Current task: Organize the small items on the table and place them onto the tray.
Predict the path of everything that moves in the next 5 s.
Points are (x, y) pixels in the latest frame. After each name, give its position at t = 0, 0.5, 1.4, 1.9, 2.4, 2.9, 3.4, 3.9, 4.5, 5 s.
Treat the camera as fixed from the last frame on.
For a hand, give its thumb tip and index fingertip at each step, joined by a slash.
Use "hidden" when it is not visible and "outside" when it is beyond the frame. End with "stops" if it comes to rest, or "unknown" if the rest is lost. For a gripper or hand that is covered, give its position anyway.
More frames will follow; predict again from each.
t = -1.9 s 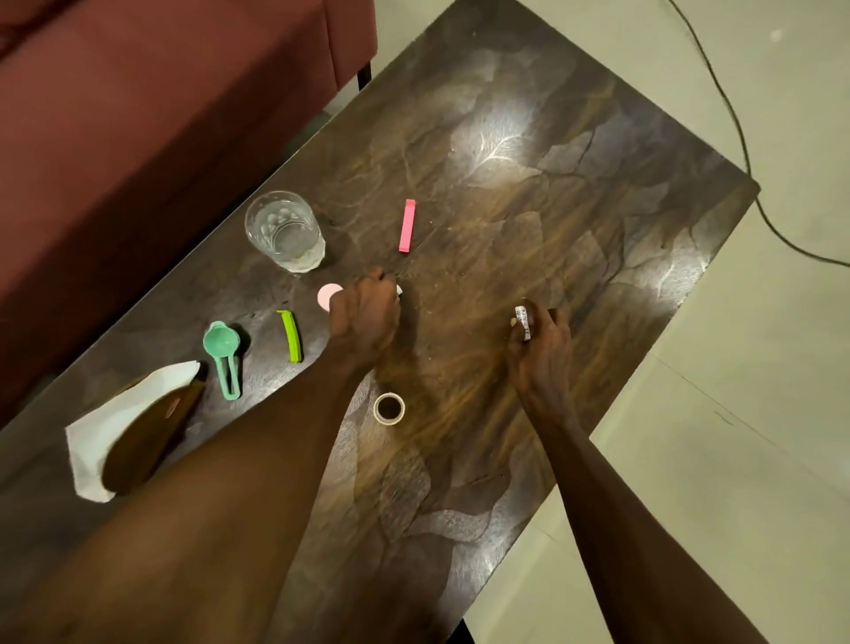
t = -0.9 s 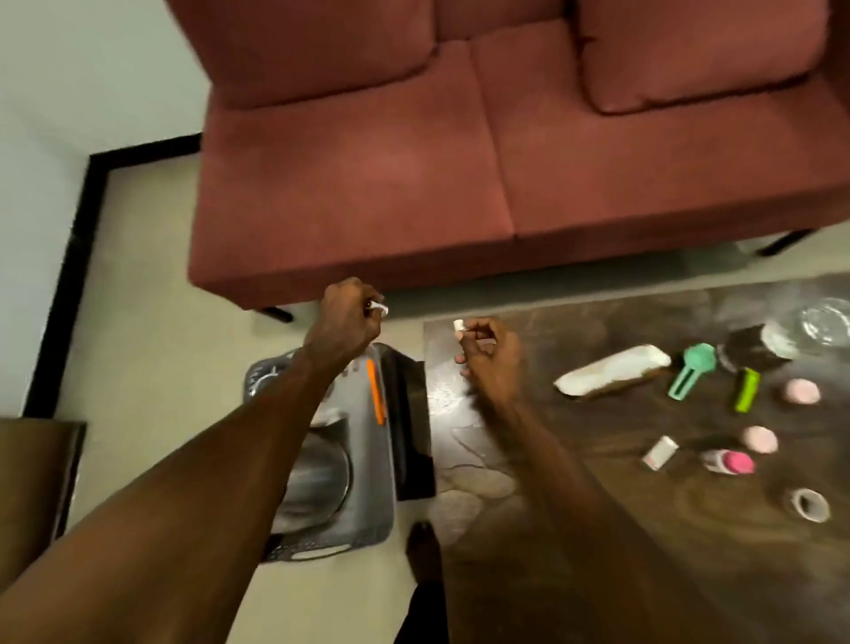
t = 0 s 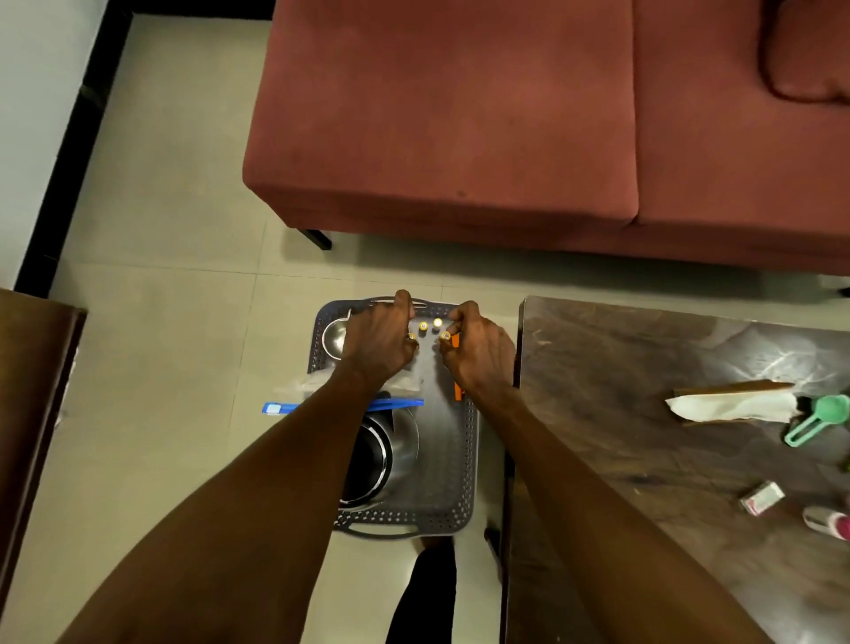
left hand: (412, 336)/(405, 310) (422, 335)/(414, 302) (423, 336)/(419, 300) (424, 337)/(423, 298) (421, 339)/(423, 300) (417, 335)/(420, 305) (583, 348)/(568, 327) outside/(837, 495) outside/(827, 435) outside/(839, 419)
right hand: (447, 339)/(454, 316) (441, 339)/(457, 318) (434, 350)/(454, 321) (437, 352)/(455, 321) (438, 351)/(453, 320) (463, 358)/(461, 335) (636, 382)/(657, 349) outside outside outside

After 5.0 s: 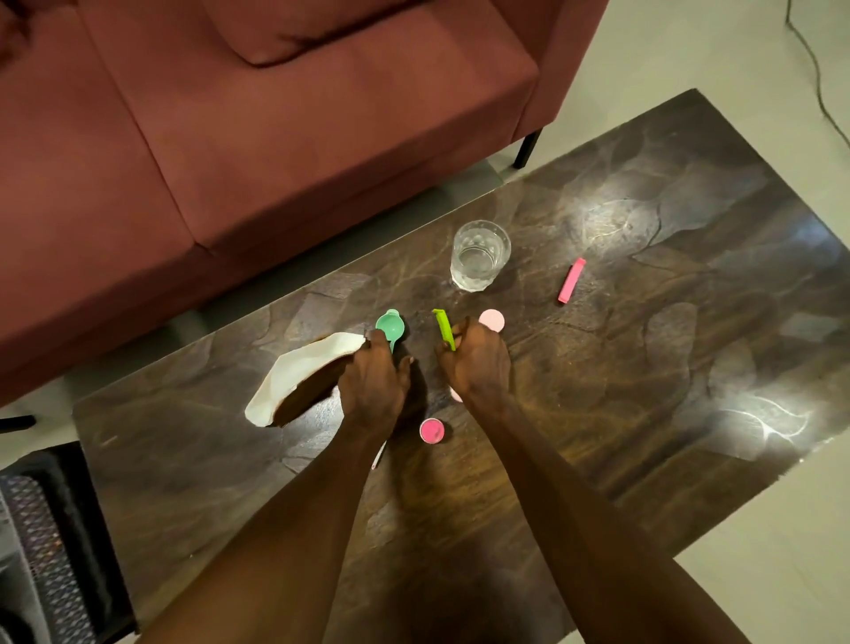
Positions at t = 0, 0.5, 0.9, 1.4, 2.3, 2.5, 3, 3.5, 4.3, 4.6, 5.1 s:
lime green bag clip: (445, 329) (627, 317) (638, 337) (559, 248) outside outside outside outside hidden hidden hidden
pink bag clip: (571, 281) (571, 281) (579, 277) (486, 251) outside outside outside outside (13, 517) (20, 516) (20, 516)
left hand: (407, 355)/(378, 338) (568, 293)/(546, 292) (586, 284)/(565, 281) (494, 262)/(474, 271) outside outside outside outside outside (150, 423)/(137, 430) (353, 356)/(337, 351)
right hand: (442, 343)/(455, 336) (627, 330)/(636, 328) (636, 351)/(641, 351) (555, 267)/(558, 262) outside outside outside outside (96, 440)/(116, 430) (249, 402)/(262, 390) (383, 359)/(402, 364)

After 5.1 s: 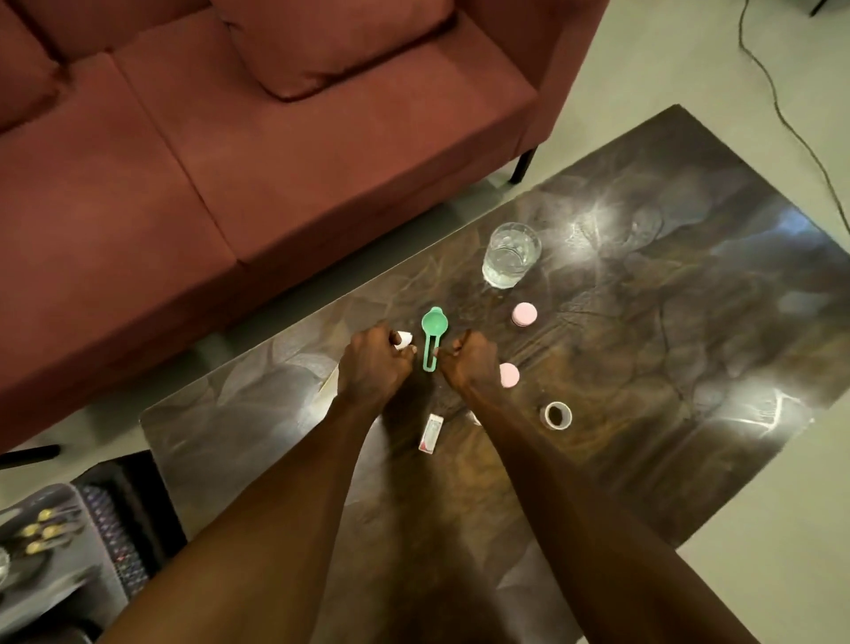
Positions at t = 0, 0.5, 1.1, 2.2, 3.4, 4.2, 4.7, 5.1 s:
mint green scoop: (433, 333) (432, 331) (325, 298) (66, 551) (92, 554) stops
bottle with bright pink cap: (474, 418) (474, 418) (474, 418) (474, 418) (474, 418) (474, 418) (487, 409) (458, 398)
left hand: (414, 347)/(399, 343) (425, 340)/(421, 339) (252, 359)/(245, 363) outside (251, 420)/(233, 419) (478, 406)/(470, 395) (503, 419)/(485, 398) (479, 412)/(459, 393)
right hand: (438, 350)/(453, 354) (427, 347)/(441, 357) (318, 324)/(324, 332) (26, 584)/(38, 567) (294, 416)/(311, 375) (522, 387)/(522, 370) (511, 397)/(504, 362) (494, 389)/(493, 371)

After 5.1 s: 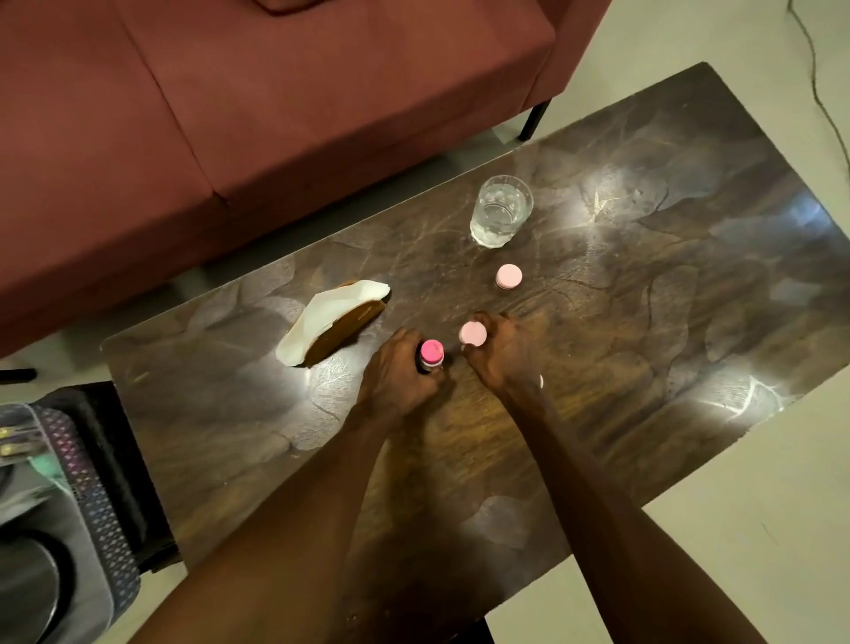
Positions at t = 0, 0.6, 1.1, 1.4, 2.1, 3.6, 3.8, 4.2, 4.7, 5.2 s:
bottle with bright pink cap: (430, 353) (125, 468) outside (58, 622) (81, 608) stops
bottle with pale pink cap: (473, 335) (185, 397) (40, 581) (67, 578) (92, 574) stops
bottle with pale pink cap: (509, 277) (509, 277) (509, 277) (509, 277) (509, 277) (509, 277) (503, 271) (493, 293) (303, 388) outside
small white box: (397, 388) (397, 388) (397, 388) (397, 388) (397, 388) (410, 377) (407, 376) (393, 383) (199, 476) outside
left hand: (448, 369)/(431, 349) (137, 476)/(108, 471) outside (36, 639)/outside (52, 633)/(51, 633) (425, 385)/(400, 370) (420, 383)/(404, 368) (403, 389)/(385, 376) (201, 487)/(180, 475) outside
right hand: (466, 348)/(469, 330) (165, 426)/(164, 385) (29, 610)/(5, 585) (57, 598)/(37, 583) (75, 585)/(64, 571) (509, 314)/(517, 279) (497, 294)/(503, 261) (486, 312)/(490, 288) (280, 411)/(298, 370) outside

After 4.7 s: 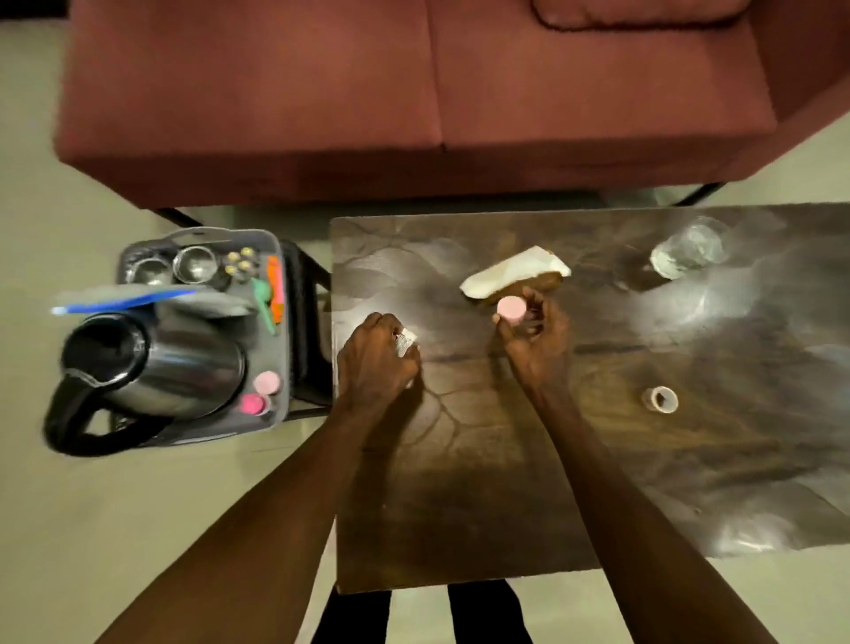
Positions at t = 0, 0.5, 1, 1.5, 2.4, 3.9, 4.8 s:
bottle with pale pink cap: (511, 311) (264, 325) (257, 355) (264, 356) hidden hidden (271, 355)
small white box: (405, 341) (201, 407) (211, 417) (225, 411) (264, 335) hidden (256, 330)
left hand: (417, 347)/(402, 331) (214, 411)/(192, 407) (212, 422)/(191, 413) (230, 412)/(207, 411) (265, 330)/(249, 342) (256, 332)/(251, 322) (538, 345)/(520, 327)
right hand: (500, 317)/(524, 294) (255, 344)/(261, 315) (263, 362)/(247, 340) (267, 360)/(256, 340) (349, 344)/(335, 328) (383, 347)/(371, 339) (570, 355)/(586, 326)

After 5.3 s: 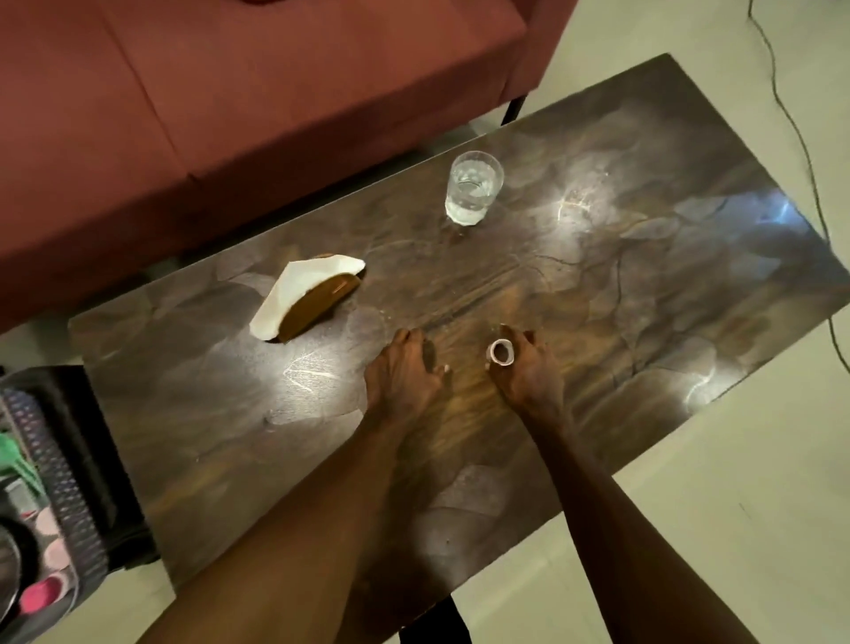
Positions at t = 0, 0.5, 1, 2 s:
small tape roll: (501, 352) (410, 354) (80, 487) (38, 555)
left hand: (451, 363)/(425, 341) (332, 392)/(310, 371) (24, 566)/outside outside
right hand: (488, 366)/(502, 329) (395, 375)/(409, 345) (72, 528)/(47, 493) (38, 571)/(6, 548)

